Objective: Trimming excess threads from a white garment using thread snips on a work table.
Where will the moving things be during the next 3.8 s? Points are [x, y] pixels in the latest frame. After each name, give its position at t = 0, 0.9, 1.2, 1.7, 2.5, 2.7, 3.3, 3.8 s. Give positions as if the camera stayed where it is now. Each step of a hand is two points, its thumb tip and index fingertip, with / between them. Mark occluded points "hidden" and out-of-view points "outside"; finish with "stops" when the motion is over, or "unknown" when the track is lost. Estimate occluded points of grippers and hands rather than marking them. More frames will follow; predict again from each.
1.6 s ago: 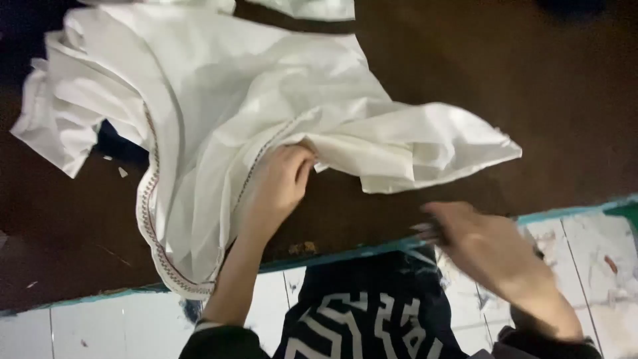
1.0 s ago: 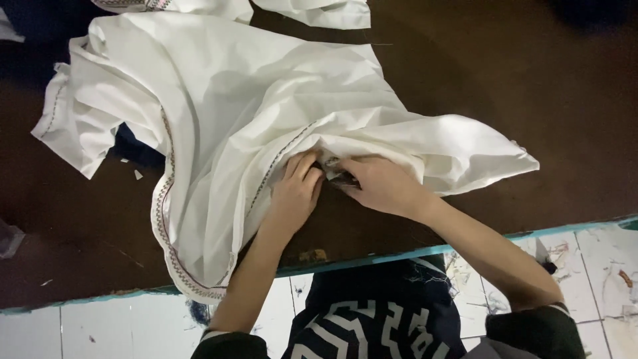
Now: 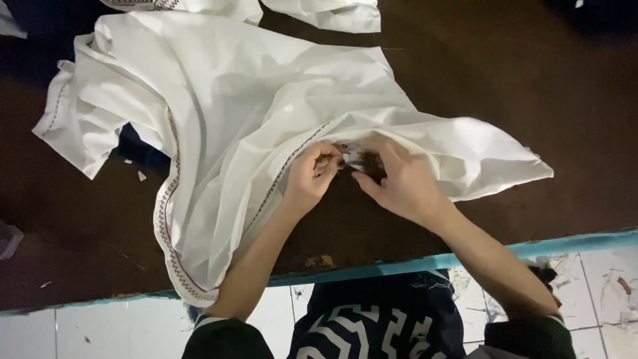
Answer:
thread snips: [365, 163] [359, 180] [368, 177] [374, 184] [484, 258] [632, 300] [573, 297] [509, 246]
loose white thread: hidden hidden hidden hidden [388, 223] [424, 245] hidden hidden
left hand: [334, 159]/[333, 158] [339, 170]/[340, 171] [339, 169]/[341, 168] [343, 181]/[347, 176] [351, 208]/[355, 206] [404, 227]/[403, 233] [536, 306]/[555, 291] [251, 311]/[276, 288]
right hand: [355, 174]/[365, 150] [359, 185]/[372, 184] [359, 182]/[376, 183] [365, 194]/[365, 170] [497, 270]/[454, 224] outside/[597, 235] [564, 296]/[544, 287] [488, 240]/[490, 229]

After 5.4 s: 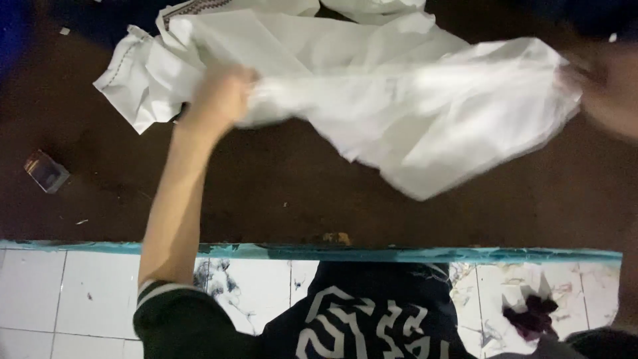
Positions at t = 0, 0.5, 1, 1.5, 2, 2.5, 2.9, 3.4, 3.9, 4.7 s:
white garment with embroidered trim: [349, 85] [349, 97] [348, 107] [357, 106] [353, 107] stops
thread snips: [590, 72] [531, 191] [497, 170] [514, 166] [416, 155] [414, 156] [395, 173] [389, 166] [435, 154] [449, 156]
left hand: [240, 93]/[259, 80] [285, 186]/[292, 160] [320, 207]/[309, 175] [348, 205]/[347, 187] [357, 197]/[353, 200] [345, 204]/[347, 209] [358, 205]/[354, 197] [349, 224]/[347, 225] [444, 272]/[448, 260] [405, 198]/[399, 205]
right hand: [560, 72]/[559, 70] [530, 190]/[520, 167] [483, 159]/[491, 153] [489, 156]/[510, 151] [411, 165]/[416, 141] [410, 164]/[416, 142] [390, 179]/[399, 155] [383, 171]/[391, 154] [421, 161]/[431, 143] [436, 163]/[448, 145]

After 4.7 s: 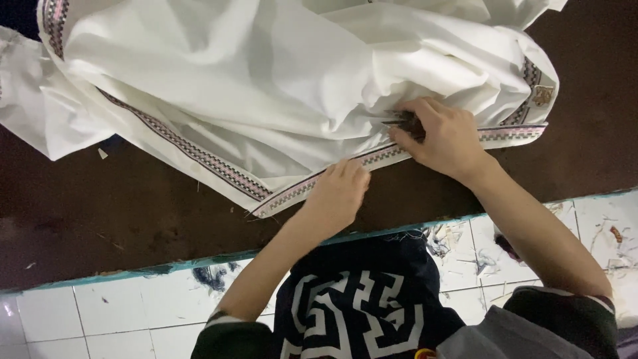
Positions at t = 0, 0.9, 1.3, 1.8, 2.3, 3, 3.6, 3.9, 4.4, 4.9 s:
thread snips: [404, 122] [402, 123] [402, 125] [401, 125] [402, 124] [403, 127] [402, 126] [407, 143] [407, 134] [446, 108]
left hand: [359, 182]/[355, 190] [364, 167]/[361, 172] [375, 191]/[368, 190] [368, 174]/[364, 177] [374, 193]/[371, 193] [378, 176]/[376, 176] [375, 179]/[379, 183] [376, 174]/[378, 177] [432, 253]/[422, 249] [276, 226]/[276, 209]
right hand: [391, 132]/[401, 108] [388, 132]/[400, 108] [388, 133]/[401, 110] [388, 134]/[402, 108] [387, 133]/[402, 111] [389, 136]/[401, 110] [389, 137]/[400, 112] [395, 154]/[413, 127] [393, 150]/[414, 121] [426, 117]/[444, 96]

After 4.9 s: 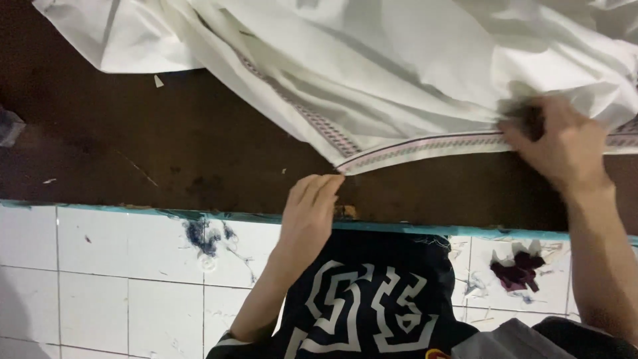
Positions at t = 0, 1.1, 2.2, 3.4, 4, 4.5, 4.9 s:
white garment with embroidered trim: [384, 55] [395, 64] [390, 66] stops
thread snips: [528, 120] [392, 181] [392, 168] [399, 181] [413, 171] [418, 175] [429, 155]
left hand: [336, 195]/[343, 178] [367, 180]/[366, 184] [354, 176]/[355, 177] [403, 229]/[397, 217] [339, 166]/[337, 166] [388, 172]/[384, 156] [377, 147]/[381, 153]
right hand: [503, 124]/[529, 107] [395, 190]/[400, 178] [390, 176]/[392, 161] [387, 192]/[390, 171] [400, 169]/[393, 166] [398, 170]/[396, 172] [409, 157]/[411, 159]

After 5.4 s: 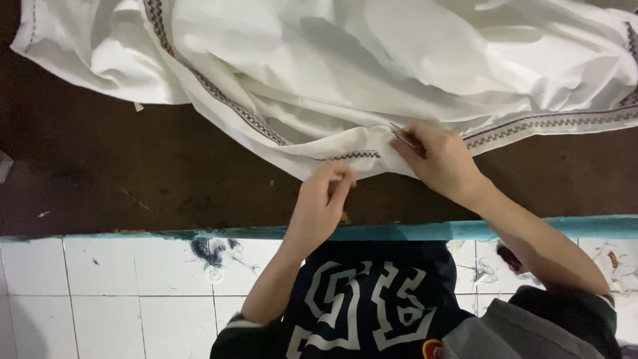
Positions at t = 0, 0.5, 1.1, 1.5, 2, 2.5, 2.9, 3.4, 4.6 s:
white garment with embroidered trim: [354, 68] [357, 60] [357, 62] [356, 62] [359, 63] [360, 82] [357, 87] [356, 90] [364, 83]
thread snips: [407, 139] [408, 159] [375, 167] [369, 162] [389, 205] [390, 238] [397, 230] [373, 213] [406, 214]
left hand: [346, 178]/[351, 178] [366, 148]/[364, 145] [351, 147]/[352, 147] [351, 152]/[352, 152] [346, 176]/[352, 176] [348, 211]/[353, 208] [349, 215]/[351, 217] [342, 208]/[350, 208] [379, 269]/[395, 272]
right hand: [398, 142]/[404, 142] [391, 158]/[393, 156] [375, 181]/[387, 170] [372, 173]/[384, 167] [390, 193]/[378, 185] [399, 224]/[377, 215] [386, 235]/[382, 214] [376, 225]/[388, 218] [399, 215]/[386, 193]

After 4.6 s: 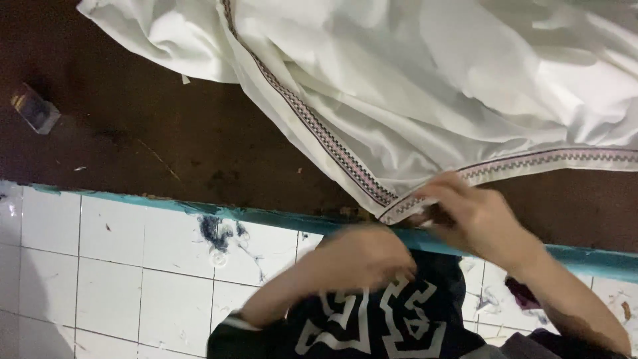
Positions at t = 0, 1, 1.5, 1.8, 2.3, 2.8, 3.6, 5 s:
white garment with embroidered trim: [409, 85] [448, 60] [398, 30] [412, 24] [391, 93] [378, 100] [380, 88] [378, 89]
thread snips: [431, 218] [570, 93] [633, 35] outside outside [620, 223] [600, 193] [521, 147]
left hand: [395, 268]/[411, 274] [288, 163]/[251, 165] [295, 94]/[290, 83] [245, 65]/[248, 68] [184, 146]/[199, 136] [170, 170]/[184, 153] [349, 176]/[356, 157] [465, 140]/[482, 141]

